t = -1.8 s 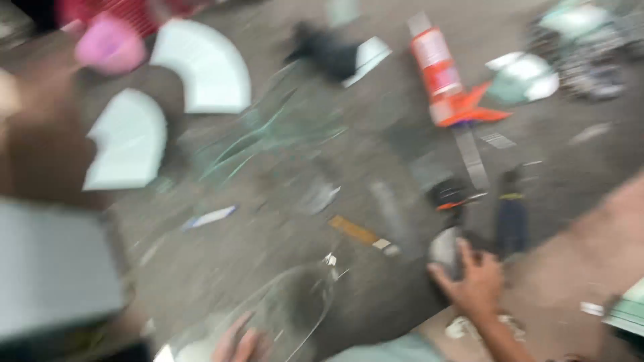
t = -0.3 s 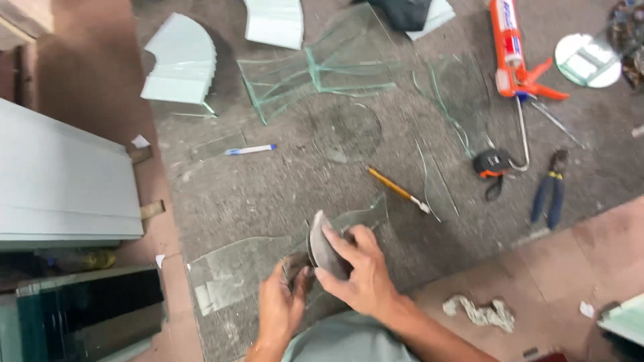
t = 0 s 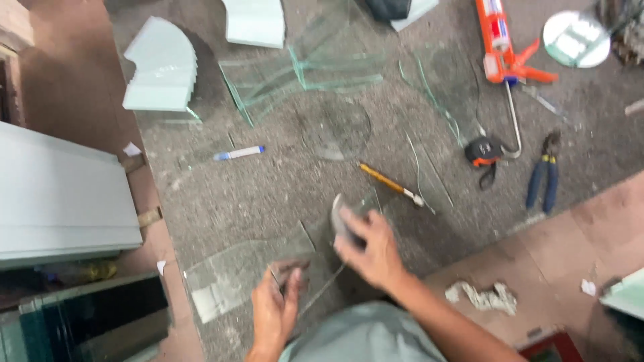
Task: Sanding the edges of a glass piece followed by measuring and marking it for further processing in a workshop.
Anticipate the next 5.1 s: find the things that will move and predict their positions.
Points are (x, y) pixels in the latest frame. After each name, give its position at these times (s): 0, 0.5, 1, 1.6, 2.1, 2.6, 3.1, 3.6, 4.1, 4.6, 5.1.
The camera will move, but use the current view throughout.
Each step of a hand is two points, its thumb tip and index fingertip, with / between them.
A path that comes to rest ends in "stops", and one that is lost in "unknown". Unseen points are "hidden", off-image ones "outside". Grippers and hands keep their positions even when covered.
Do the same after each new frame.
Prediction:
gray half-round sanding disc: (345, 223) (365, 210) (375, 197) (378, 198) (378, 191) (402, 167) (402, 263) (379, 282) (379, 278) (337, 313) (467, 260)
vase-shaped clear glass piece: (317, 251) (318, 250) (316, 249) (314, 251) (318, 253) (331, 256) (340, 279) (339, 278) (341, 276) (336, 280) (327, 278)
left hand: (298, 270)/(302, 264) (288, 271)/(288, 270) (288, 267)/(286, 270) (288, 273)/(288, 273) (294, 276)/(300, 275) (298, 291)/(303, 284) (318, 325)/(325, 303) (320, 325)/(324, 304) (323, 326)/(321, 299) (318, 335)/(317, 298) (293, 306)/(300, 291)
right hand: (338, 243)/(342, 210) (359, 225)/(363, 197) (371, 216)/(369, 184) (378, 219)/(370, 189) (377, 214)/(369, 182) (394, 181)/(402, 155) (400, 283)/(397, 246) (378, 308)/(374, 271) (373, 302)/(377, 267) (331, 341)/(334, 302) (453, 269)/(486, 247)

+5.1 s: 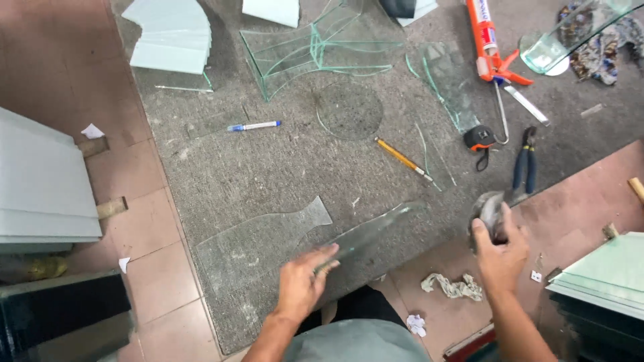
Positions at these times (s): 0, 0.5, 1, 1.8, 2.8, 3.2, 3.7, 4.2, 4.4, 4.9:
gray half-round sanding disc: (488, 216) (490, 176) (482, 177) stops
vase-shaped clear glass piece: (364, 235) (339, 227) (370, 209) (354, 217) (260, 240) (257, 209) (309, 155) (301, 153) (297, 155) (305, 156)
vase-shaped clear glass piece: (260, 242) (260, 242) (260, 242) (265, 239) (257, 241) (257, 212) (308, 153) (300, 151) (296, 153) (304, 154)
left hand: (328, 266)/(338, 249) (297, 207)/(304, 216) (343, 173)/(346, 183) (207, 265)/(202, 264) (207, 258)/(203, 262) (210, 198)/(198, 198) (303, 150)/(300, 138) (289, 139)/(283, 133) (291, 143)/(281, 137) (300, 147)/(291, 144)
right hand: (478, 223)/(505, 203) (478, 187)/(501, 166) (406, 246)/(397, 183) (386, 248)/(382, 197) (299, 250)/(272, 209) (293, 215)/(293, 196) (304, 192)/(302, 192) (294, 218)/(304, 186) (288, 213)/(301, 194) (286, 209)/(296, 185)

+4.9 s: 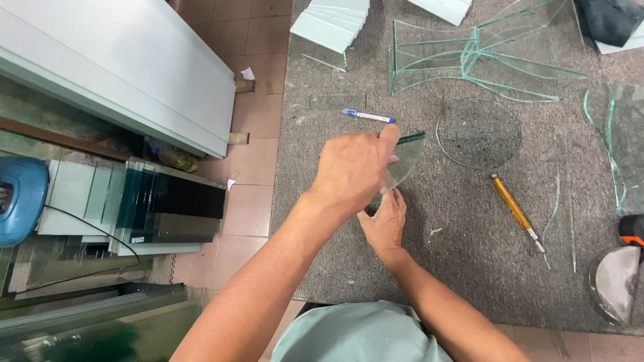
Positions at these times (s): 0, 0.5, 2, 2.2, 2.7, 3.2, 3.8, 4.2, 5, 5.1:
vase-shaped clear glass piece: (395, 169) (394, 167) (375, 156) (374, 157) (354, 186) (354, 211) stops
vase-shaped clear glass piece: (395, 167) (394, 166) (374, 156) (372, 157) (352, 187) (354, 211) stops
left hand: (391, 162)/(383, 156) (389, 154)/(383, 151) (359, 161)/(362, 153) (358, 161)/(361, 153) (329, 171)/(327, 165) (332, 189)/(324, 188) (327, 184)/(306, 168) (330, 189)/(314, 170) stops
right hand: (359, 207)/(378, 190) (383, 216)/(390, 193) (388, 181)/(400, 182) (389, 182)/(398, 180) (387, 206)/(394, 196) (386, 287)/(397, 255) (385, 280)/(392, 259) (385, 277)/(391, 257) stops

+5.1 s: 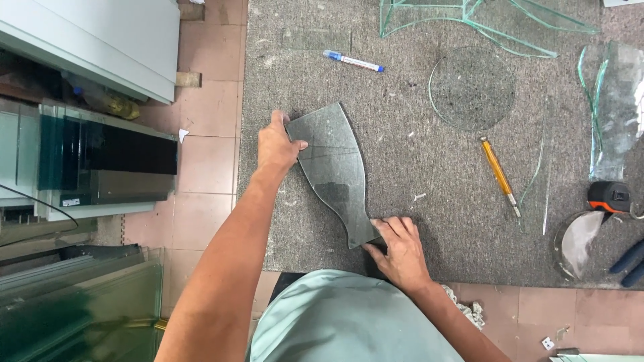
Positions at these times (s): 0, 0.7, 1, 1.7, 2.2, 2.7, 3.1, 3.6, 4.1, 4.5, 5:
white and blue marker pen: (354, 61) (354, 61) (354, 61) (354, 61) (354, 61) (354, 61) (354, 61) (352, 58) (367, 153) (376, 221) (382, 197)
blue marker cap: (332, 55) (332, 55) (332, 55) (332, 55) (332, 55) (332, 55) (332, 55) (333, 52) (358, 124) (358, 218) hidden
left hand: (305, 146)/(287, 125) (308, 149)/(289, 127) (306, 146)/(284, 127) (311, 153)/(298, 163) (309, 155)/(301, 166) (316, 243)/(312, 236) (326, 222)/(326, 211) (327, 240)/(324, 233) (324, 208)/(325, 200) (363, 210)/(360, 228) (360, 218)/(354, 241)
right hand: (368, 247)/(372, 223) (364, 249)/(372, 222) (372, 245)/(385, 224) (378, 241)/(384, 228) (377, 242)/(381, 231) (452, 250)/(446, 247) (404, 224)/(394, 219) (372, 74)/(366, 60) (368, 158)/(372, 167) (387, 224)/(381, 219) (374, 198)/(371, 210)

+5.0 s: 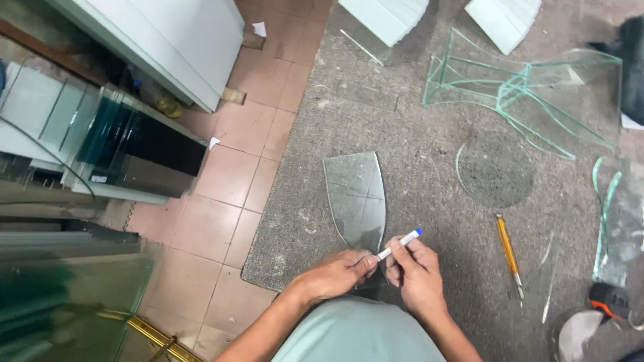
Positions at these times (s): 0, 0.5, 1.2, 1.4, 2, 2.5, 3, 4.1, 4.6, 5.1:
vase-shaped clear glass piece: (356, 209) (356, 209) (356, 209) (356, 209) (356, 209) (346, 209) (337, 212) (357, 209) stops
white and blue marker pen: (399, 243) (429, 196) (406, 194) (402, 192) (408, 199) (389, 209) (401, 202) (422, 234) (403, 218) (395, 225)
left hand: (377, 257)/(366, 278) (308, 233)/(311, 248) (302, 217)/(308, 236) (302, 217)/(307, 236) (311, 213)/(319, 213) (333, 207)/(317, 211) (319, 207)/(315, 214) (338, 197)/(336, 201) (333, 200)/(321, 205) (341, 204)/(323, 208)
right hand: (394, 242)/(388, 252) (423, 197)/(420, 195) (401, 195)/(397, 193) (397, 192)/(392, 191) (401, 203)/(395, 192) (385, 214)/(377, 203) (394, 201)/(389, 192) (414, 235)/(410, 221) (393, 226)/(393, 205) (383, 234)/(385, 213)

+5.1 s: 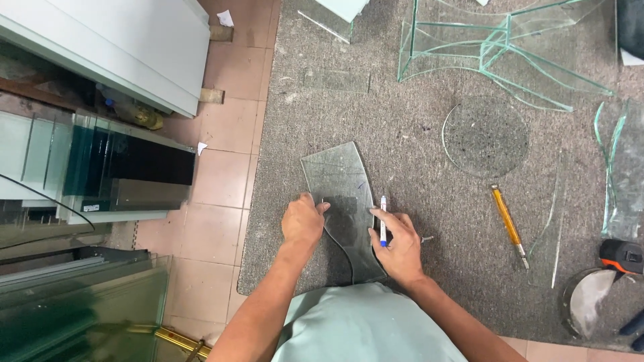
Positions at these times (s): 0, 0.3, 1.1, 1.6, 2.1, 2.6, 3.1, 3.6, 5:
white and blue marker pen: (383, 220) (382, 215) (380, 210) (380, 212) (381, 212) (427, 262) (490, 289) (599, 305) (593, 251)
blue marker cap: hidden hidden hidden hidden hidden (342, 247) (432, 277) (530, 298) hidden
left hand: (327, 205)/(310, 210) (326, 207)/(312, 214) (328, 210)/(315, 213) (326, 209)/(317, 214) (326, 206)/(316, 211) (349, 253)/(359, 243) (437, 283)/(436, 281) (539, 303)/(529, 302) (502, 261)/(482, 249)
right hand: (372, 232)/(371, 210) (372, 228)/(371, 205) (372, 225)/(367, 203) (372, 227)/(368, 205) (372, 227)/(370, 205) (422, 258)/(409, 250) (495, 285)/(474, 287) (611, 301)/(580, 301) (586, 246)/(581, 259)

